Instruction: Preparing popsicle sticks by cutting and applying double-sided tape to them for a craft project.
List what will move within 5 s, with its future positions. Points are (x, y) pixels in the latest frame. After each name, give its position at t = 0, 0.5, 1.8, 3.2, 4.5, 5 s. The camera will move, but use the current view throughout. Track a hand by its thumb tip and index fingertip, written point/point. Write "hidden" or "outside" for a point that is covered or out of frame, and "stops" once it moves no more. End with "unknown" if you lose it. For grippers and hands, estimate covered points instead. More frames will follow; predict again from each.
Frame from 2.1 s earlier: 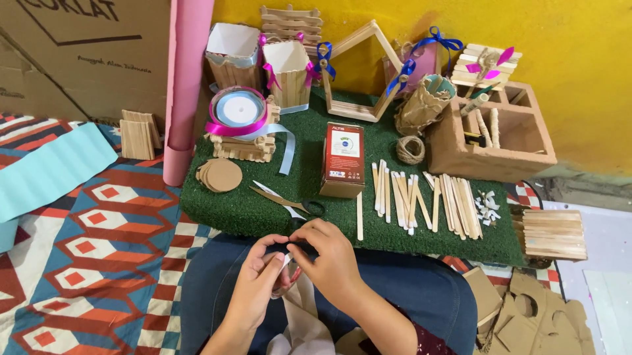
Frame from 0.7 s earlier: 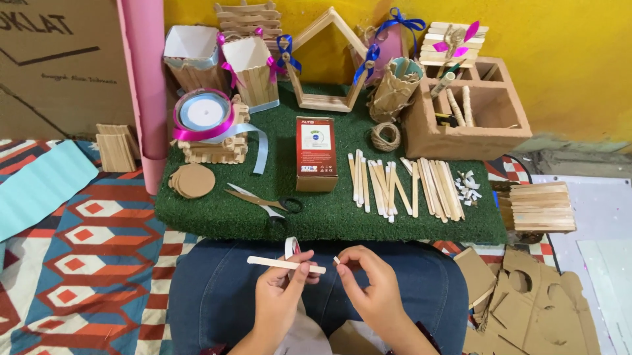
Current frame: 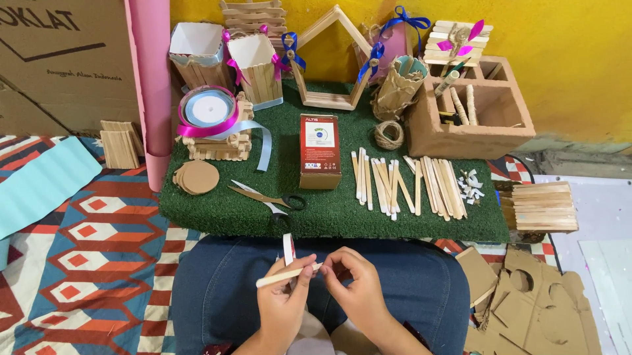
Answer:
white double-sided tape roll: (288, 250) (289, 254) (289, 262) (254, 261) (255, 254) (258, 254)
black-handled scissors: (272, 202) (272, 202) (272, 202) (270, 202) (271, 234) (271, 234)
wooden popsicle stick: (418, 187) (418, 187) (426, 190) (344, 202) stops
left hand: (312, 271)/(315, 261) (309, 274)/(313, 263) (294, 281)/(295, 246) (260, 272)/(252, 245) (271, 285)/(258, 242) (275, 284)/(261, 243)
right hand: (325, 275)/(325, 273) (325, 280)/(327, 262) (433, 211)/(433, 206) (287, 219)/(279, 191) (277, 270)/(273, 258) (277, 273)/(277, 269)

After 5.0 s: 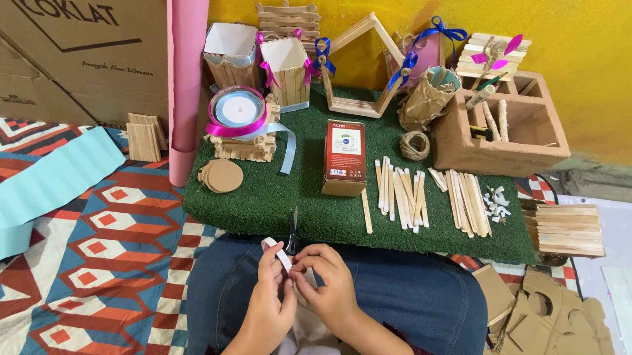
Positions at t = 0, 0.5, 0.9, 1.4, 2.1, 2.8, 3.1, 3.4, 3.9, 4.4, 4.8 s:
white double-sided tape roll: (278, 256) (287, 288) (263, 274) (263, 268) (303, 282) (310, 286) (311, 286) (311, 286) (281, 280) (261, 291) (288, 293)
black-handled scissors: (292, 237) (292, 237) (293, 240) (301, 252) (336, 285) (343, 290) (342, 290) (343, 290) (339, 269) (290, 201) (296, 203)
left hand: (292, 288)/(280, 246) (290, 286)/(296, 263) (260, 272)/(263, 256) (257, 267)/(263, 251) (304, 287)/(310, 269) (313, 294)/(320, 278) (313, 294)/(320, 277) (314, 295)/(320, 279) (277, 288)/(279, 266) (255, 273)/(258, 256) (284, 275)/(284, 250)
right hand: (295, 277)/(296, 273) (293, 282)/(293, 275) (300, 265)/(305, 237) (296, 275)/(288, 250) (343, 329)/(349, 294) (352, 327)/(356, 300) (350, 337)/(359, 301) (351, 334)/(359, 300) (359, 296)/(349, 263) (308, 216)/(308, 211) (291, 255)/(293, 247)

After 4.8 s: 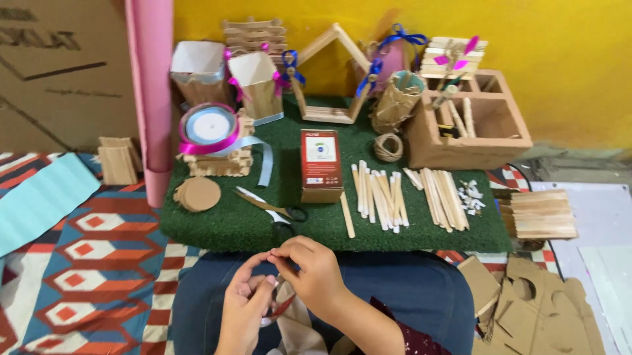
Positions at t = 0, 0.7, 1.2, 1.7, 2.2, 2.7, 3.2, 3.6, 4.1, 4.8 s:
white double-sided tape roll: (276, 301) (318, 301) (322, 265) (332, 297) (334, 308) (333, 307) (320, 287) (317, 269) (314, 255) (305, 265)
wooden popsicle stick: (347, 214) (347, 214) (329, 260) (340, 306) (341, 316) (339, 316) (333, 290) (358, 224) (355, 215) (355, 215)
left hand: (271, 283)/(270, 258) (311, 285)/(302, 250) (331, 280)/(322, 248) (345, 304)/(348, 277) (345, 316)/(351, 291) (344, 313)/(350, 289) (333, 290)/(334, 266) (319, 281)/(320, 250) (323, 279)/(310, 242) (306, 291)/(304, 261)
right hand: (274, 262)/(276, 254) (359, 237)/(368, 226) (342, 296)/(354, 278) (380, 277)/(379, 271) (368, 286)/(368, 280) (361, 277)/(366, 274) (336, 313)/(340, 289) (359, 242)/(362, 230) (332, 270)/(328, 257) (312, 274)/(309, 269)

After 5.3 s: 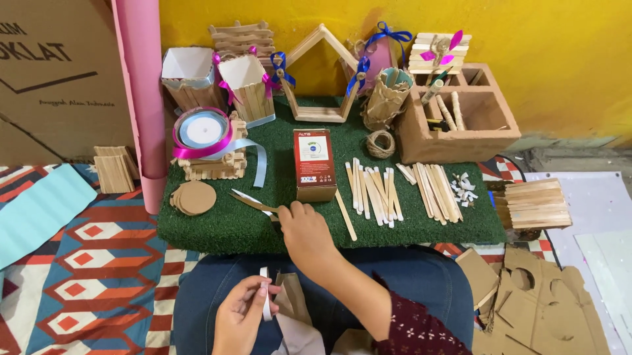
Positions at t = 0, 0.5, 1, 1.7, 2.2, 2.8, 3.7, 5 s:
white double-sided tape roll: (266, 293) (271, 293) (299, 294) (312, 307) (313, 306) (307, 302) (274, 294) (308, 294)
black-handled scissors: (270, 211) (315, 263) (336, 290) (350, 300) (351, 301) (343, 298) (283, 209) (290, 210)
left hand: (263, 293)/(269, 283) (269, 290)/(276, 276) (300, 292)/(305, 274) (315, 306)/(323, 288) (314, 307)/(321, 289) (308, 309)/(312, 294) (263, 287)/(271, 265) (318, 298)/(325, 275)
right hand: (285, 226)/(284, 214) (325, 289)/(315, 263) (340, 335)/(345, 295) (357, 341)/(363, 306) (355, 341)/(368, 307) (351, 335)/(352, 295) (296, 214)/(298, 208) (357, 241)/(367, 222)

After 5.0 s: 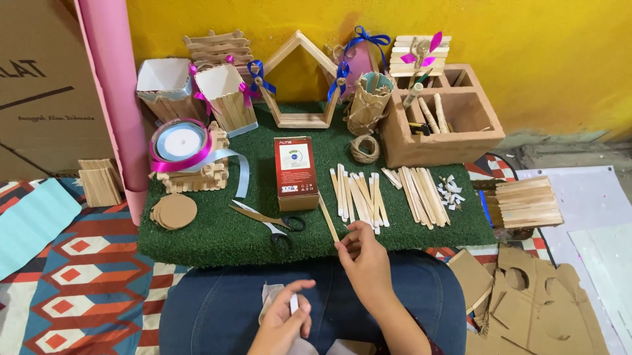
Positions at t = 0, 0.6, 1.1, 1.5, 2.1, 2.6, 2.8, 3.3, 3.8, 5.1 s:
white double-sided tape roll: (294, 305) (275, 279) (269, 282) (266, 285) (264, 285) (264, 288) (267, 285) (284, 291) (297, 294) (266, 307)
wooden popsicle stick: (329, 220) (283, 287) (280, 291) (286, 299) (283, 299) (285, 311) (279, 301) (352, 221) (360, 213) (360, 213)
left hand: (304, 308)/(311, 284) (299, 292)/(302, 275) (299, 292)/(302, 278) (309, 297)/(307, 282) (306, 295)/(306, 283) (306, 301)/(310, 289) (301, 296)/(303, 285) (297, 302)/(287, 259) (302, 314)/(290, 262) (260, 308)/(262, 291)
right hand: (340, 248)/(349, 229) (329, 293)/(327, 284) (321, 298)/(320, 298) (320, 297)/(321, 295) (318, 298)/(319, 298) (316, 296)/(320, 297) (319, 290)/(336, 270) (369, 247)/(370, 243) (356, 238)/(356, 232) (276, 259)/(271, 239)

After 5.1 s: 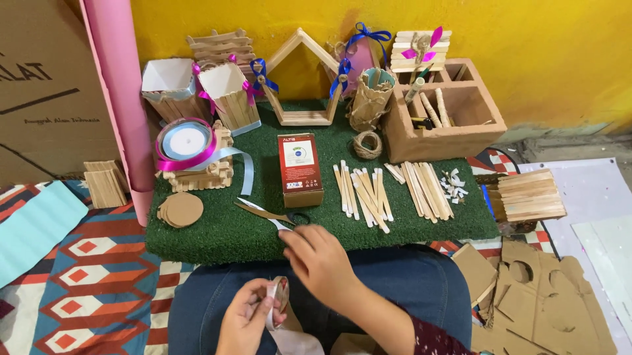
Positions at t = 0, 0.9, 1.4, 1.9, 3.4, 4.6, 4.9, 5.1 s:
white double-sided tape roll: (275, 301) (274, 295) (285, 299) (291, 306) (296, 309) (247, 313) (255, 308) (267, 305)
black-handled scissors: (275, 217) (311, 268) (322, 289) (326, 294) (331, 298) (261, 219) (251, 220) (251, 220)
left hand: (270, 302)/(272, 285) (266, 291)/(268, 272) (286, 298)/(288, 279) (293, 306)/(297, 285) (296, 313)/(303, 290) (237, 300)/(237, 282) (245, 292)/(245, 271) (257, 291)/(257, 267)
right hand: (288, 252)/(282, 232) (325, 297)/(314, 268) (331, 325)/(331, 295) (338, 324)/(335, 299) (345, 321)/(339, 303) (268, 240)/(270, 224) (257, 257)/(246, 248) (262, 277)/(261, 269)

